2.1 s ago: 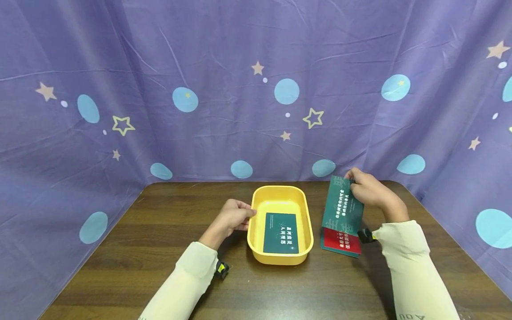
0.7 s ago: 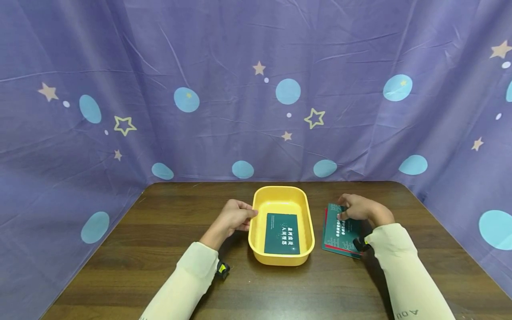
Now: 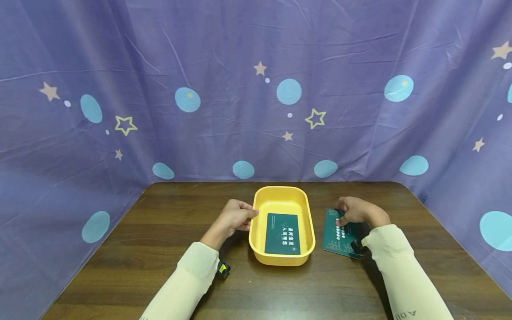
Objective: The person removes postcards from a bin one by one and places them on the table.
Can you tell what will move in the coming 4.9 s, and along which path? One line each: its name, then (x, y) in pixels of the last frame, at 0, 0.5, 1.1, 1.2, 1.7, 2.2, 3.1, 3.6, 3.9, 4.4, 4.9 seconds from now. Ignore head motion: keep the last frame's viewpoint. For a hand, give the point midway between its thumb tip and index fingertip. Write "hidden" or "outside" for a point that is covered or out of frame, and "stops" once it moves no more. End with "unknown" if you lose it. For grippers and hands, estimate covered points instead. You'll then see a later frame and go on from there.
right hand: (330, 216) (317, 196) (286, 195) (281, 199) (272, 217) (271, 226) (272, 230) (274, 231) (274, 232) (273, 225) (274, 209)

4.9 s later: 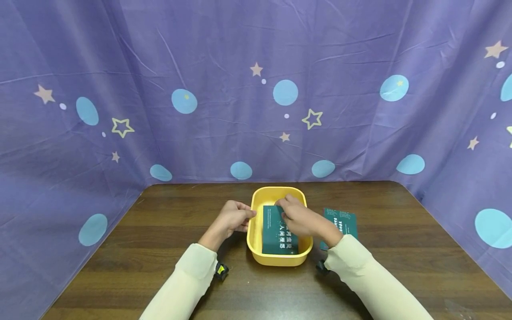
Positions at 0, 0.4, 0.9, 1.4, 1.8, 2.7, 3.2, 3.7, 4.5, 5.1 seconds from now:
green postcard with white text: (280, 229) (282, 222) (295, 208) (320, 201) (334, 206) (341, 228) stops
right hand: (272, 210) (276, 200) (294, 182) (318, 175) (331, 182) (327, 208) (327, 217) (324, 215) (300, 191) (278, 203)

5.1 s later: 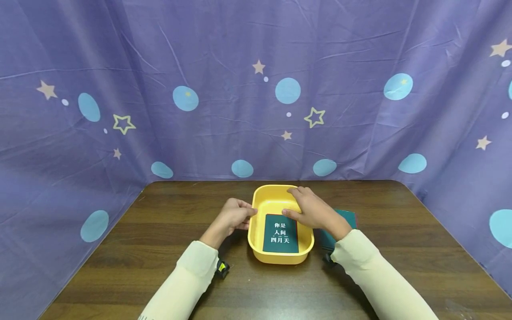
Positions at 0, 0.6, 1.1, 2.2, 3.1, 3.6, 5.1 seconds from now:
green postcard with large white characters: (281, 233) (281, 233) (281, 234) (281, 232) (279, 228) (280, 221) (341, 206)
right hand: (279, 201) (270, 222) (272, 230) (273, 229) (274, 208) (278, 197) (341, 181)

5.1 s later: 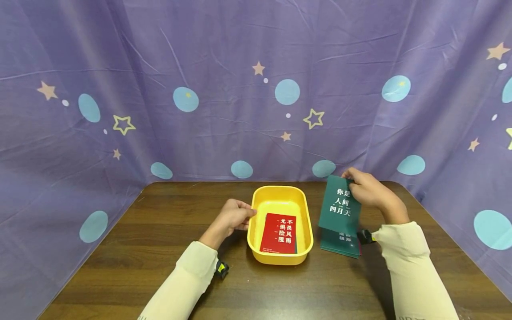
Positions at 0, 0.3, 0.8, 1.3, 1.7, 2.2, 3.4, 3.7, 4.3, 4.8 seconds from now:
green postcard with large white characters: (340, 206) (343, 214) (342, 225) (340, 228) stops
right hand: (340, 181) (341, 191) (333, 200) (331, 214) (329, 216) (329, 217) (288, 195) (278, 205) (273, 221) (274, 228)

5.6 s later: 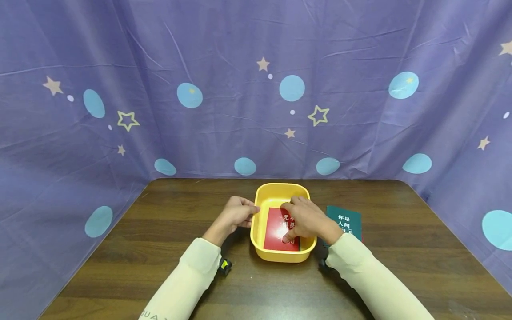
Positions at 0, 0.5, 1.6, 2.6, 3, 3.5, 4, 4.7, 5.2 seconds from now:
red postcard with white characters: (282, 228) (283, 228) (289, 220) (326, 196) (339, 202) (345, 214) (344, 224) (344, 228) (344, 229)
right hand: (276, 224) (277, 219) (288, 195) (330, 170) (341, 176) (343, 188) (340, 199) (334, 213) (332, 210)

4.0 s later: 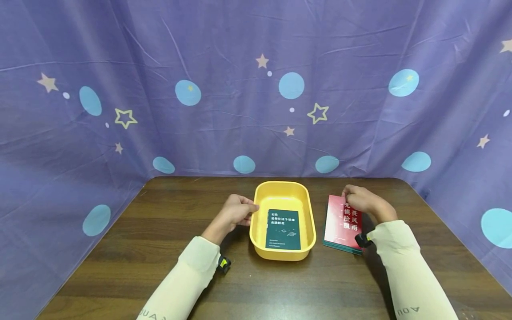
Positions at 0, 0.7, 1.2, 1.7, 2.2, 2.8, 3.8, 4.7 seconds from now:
right hand: (339, 198) (333, 212) (331, 208) (314, 185) (288, 189) (272, 207) (273, 225) (273, 228)

